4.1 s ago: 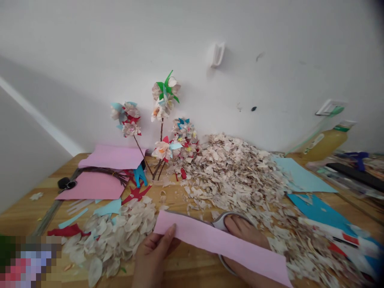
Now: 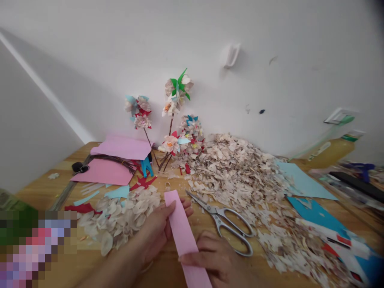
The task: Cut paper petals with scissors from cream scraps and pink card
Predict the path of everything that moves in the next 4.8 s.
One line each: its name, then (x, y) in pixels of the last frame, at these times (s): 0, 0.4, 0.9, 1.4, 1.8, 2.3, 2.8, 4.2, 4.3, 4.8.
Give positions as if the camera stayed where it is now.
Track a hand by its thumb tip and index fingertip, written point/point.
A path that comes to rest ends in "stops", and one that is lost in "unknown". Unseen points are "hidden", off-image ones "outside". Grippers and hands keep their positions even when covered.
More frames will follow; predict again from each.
pink paper strip: (186, 242) (190, 245) (189, 228) (188, 228) (186, 229) (186, 229) (187, 230) (182, 219) (181, 218) (184, 212)
left hand: (179, 202)/(184, 200) (186, 210)/(190, 208) (182, 212)/(190, 207) (182, 214)/(191, 210) (185, 215)/(190, 211) (183, 212)/(188, 212) (182, 209)/(188, 207) (174, 201)/(178, 195) (175, 200)/(179, 195) (165, 187)/(166, 182)
right hand: (196, 267)/(179, 262) (197, 276)/(183, 276) (197, 232)/(203, 250) (195, 234)/(197, 250) (194, 236)/(198, 253) (194, 237)/(196, 251) (190, 231)/(197, 239) (187, 234)/(185, 243) (187, 234)/(186, 240) (195, 233)/(196, 233)

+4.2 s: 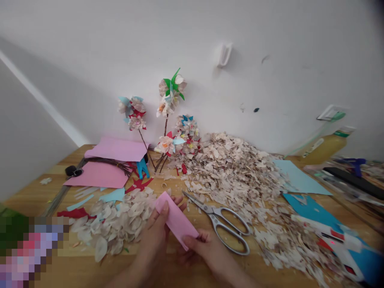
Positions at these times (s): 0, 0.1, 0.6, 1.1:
pink paper strip: (177, 221) (177, 219) (180, 214) (188, 240)
left hand: (169, 202)/(173, 196) (170, 202)/(174, 197) (160, 189)/(161, 184) (179, 244)/(183, 242)
right hand: (183, 236)/(181, 245) (183, 236)/(182, 242) (191, 234)/(192, 234) (193, 252)/(198, 251)

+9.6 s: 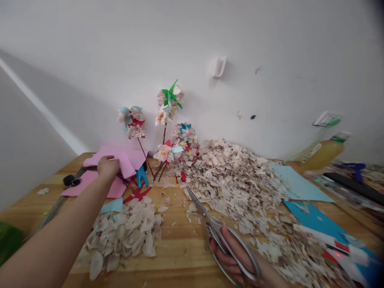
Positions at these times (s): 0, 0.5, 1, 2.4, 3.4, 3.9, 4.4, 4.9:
pink paper strip: hidden hidden (119, 165) (185, 256) (192, 247) (190, 251) (190, 257) (192, 255)

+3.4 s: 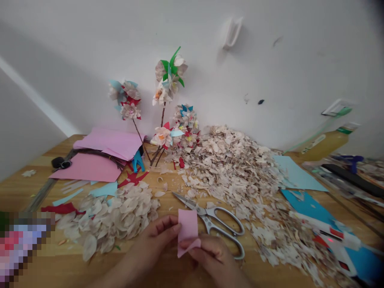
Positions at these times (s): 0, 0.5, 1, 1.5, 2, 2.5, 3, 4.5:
pink paper strip: (188, 232) (186, 236) (186, 242) (188, 240) (189, 239) (187, 238) (192, 230) (191, 225)
left hand: (182, 227)/(184, 229) (189, 234)/(192, 238) (191, 234)/(196, 236) (192, 234)/(197, 244) (192, 231)/(195, 244) (188, 227)/(193, 234) (194, 241)/(189, 247) (197, 239)/(195, 251)
right hand: (189, 249)/(178, 251) (189, 242)/(182, 267) (190, 240)/(195, 250) (191, 237)/(200, 245) (191, 235)/(201, 245) (187, 237)/(188, 251) (193, 230)/(196, 247) (194, 225)/(195, 243)

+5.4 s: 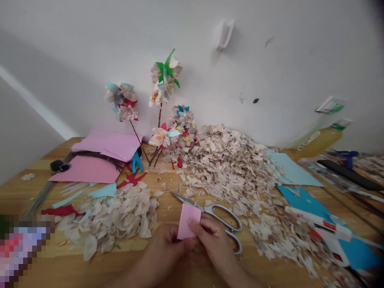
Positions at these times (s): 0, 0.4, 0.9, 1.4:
pink paper strip: (189, 222) (198, 216) (199, 254) (169, 202)
left hand: (198, 238)/(195, 253) (182, 223)/(188, 240) (190, 240)/(190, 246) (166, 197)/(165, 204)
right hand: (190, 220)/(194, 236) (202, 210)/(207, 225) (188, 244)/(189, 261) (223, 231)/(215, 218)

